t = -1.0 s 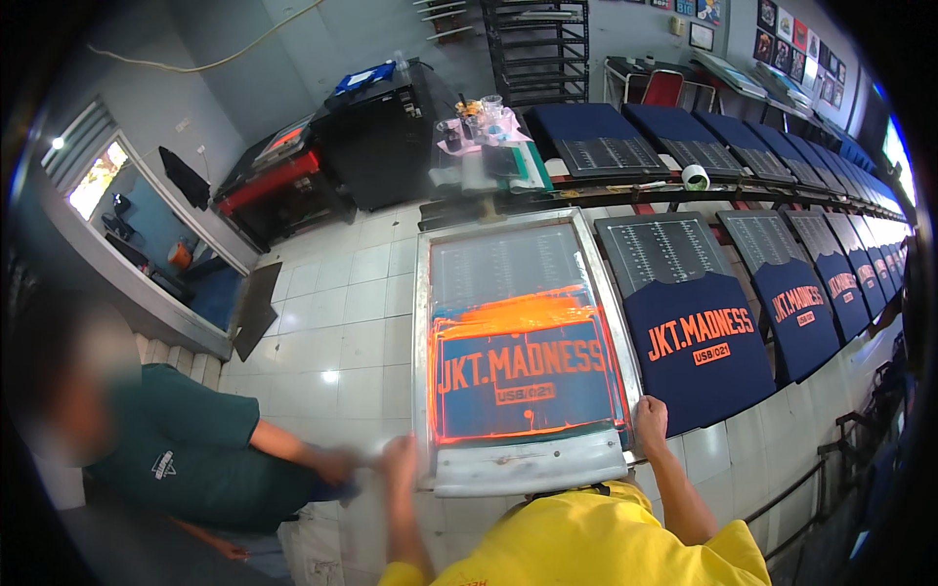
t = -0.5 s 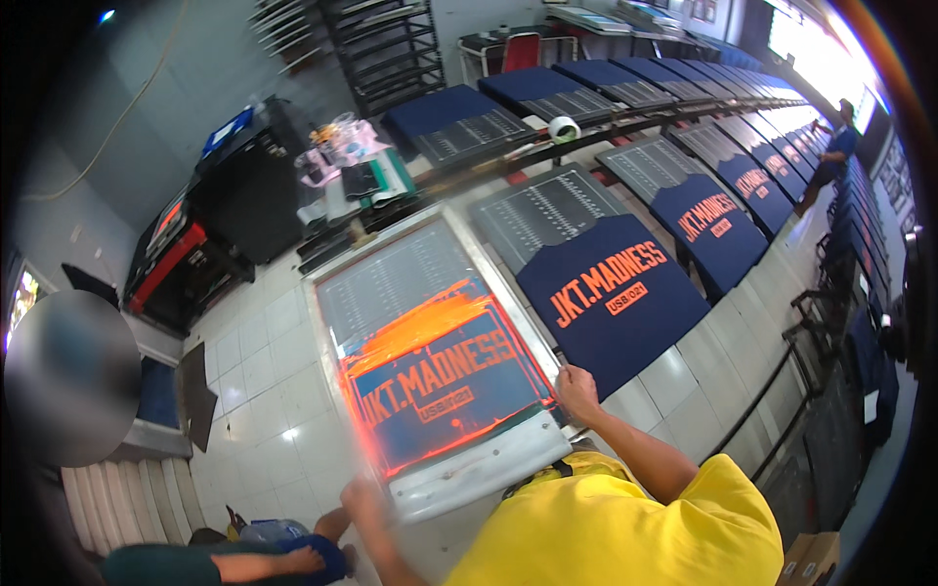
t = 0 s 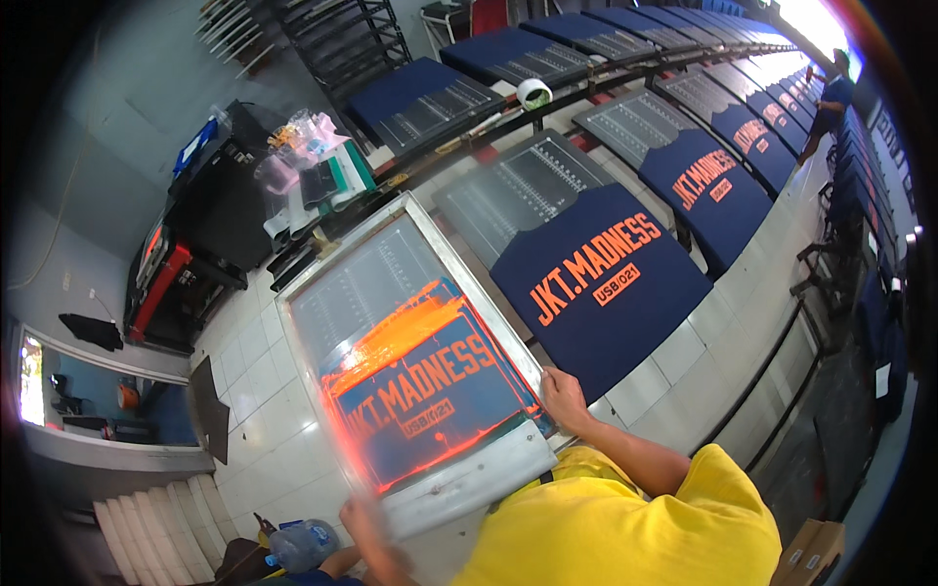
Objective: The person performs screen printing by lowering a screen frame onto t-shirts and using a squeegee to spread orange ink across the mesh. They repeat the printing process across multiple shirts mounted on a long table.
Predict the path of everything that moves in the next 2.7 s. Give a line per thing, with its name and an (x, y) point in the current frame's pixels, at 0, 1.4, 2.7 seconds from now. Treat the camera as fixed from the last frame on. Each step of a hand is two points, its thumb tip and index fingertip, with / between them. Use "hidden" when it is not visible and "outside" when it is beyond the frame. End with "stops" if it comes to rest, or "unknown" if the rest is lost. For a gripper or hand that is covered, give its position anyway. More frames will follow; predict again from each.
silver-handled squeegee: (469, 481) (455, 481) (385, 338)
left hand: (352, 490)/(366, 506) (363, 510)/(372, 509) (486, 492)/(491, 490)
right hand: (545, 371)/(542, 375) (510, 478)/(482, 464) (405, 338)/(397, 327)

